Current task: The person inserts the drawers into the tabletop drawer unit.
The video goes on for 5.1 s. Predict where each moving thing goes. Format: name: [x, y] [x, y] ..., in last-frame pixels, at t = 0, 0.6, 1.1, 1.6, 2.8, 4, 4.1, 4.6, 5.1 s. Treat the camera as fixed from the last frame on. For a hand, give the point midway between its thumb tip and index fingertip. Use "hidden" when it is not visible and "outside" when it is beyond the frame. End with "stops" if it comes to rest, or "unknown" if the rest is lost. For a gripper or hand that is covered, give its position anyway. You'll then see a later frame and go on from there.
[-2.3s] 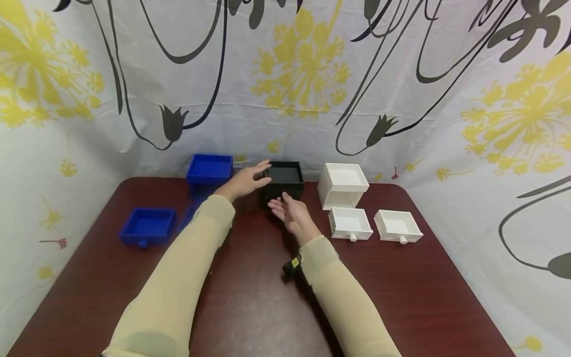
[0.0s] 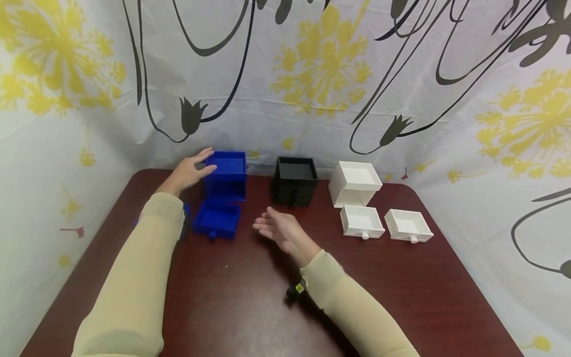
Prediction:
blue drawer: [217, 219] [217, 219] [216, 214] [221, 211] [223, 208] stops
right hand: [270, 211] [213, 236] [219, 230] [225, 223] [227, 219] stops

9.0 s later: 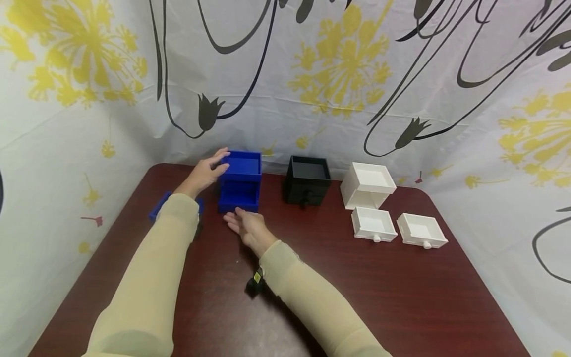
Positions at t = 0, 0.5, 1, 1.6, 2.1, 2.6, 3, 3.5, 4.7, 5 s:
right hand: [240, 208] [241, 207] [241, 205] [241, 204] [241, 203] [241, 202] [241, 200] stops

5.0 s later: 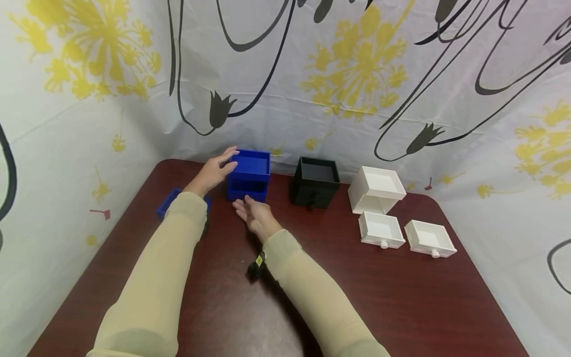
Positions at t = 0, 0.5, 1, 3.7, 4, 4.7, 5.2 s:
blue drawer: [168, 203] [168, 203] [168, 203] hidden [211, 216] [242, 217] [248, 203]
right hand: [250, 196] [249, 195] [227, 213] unknown

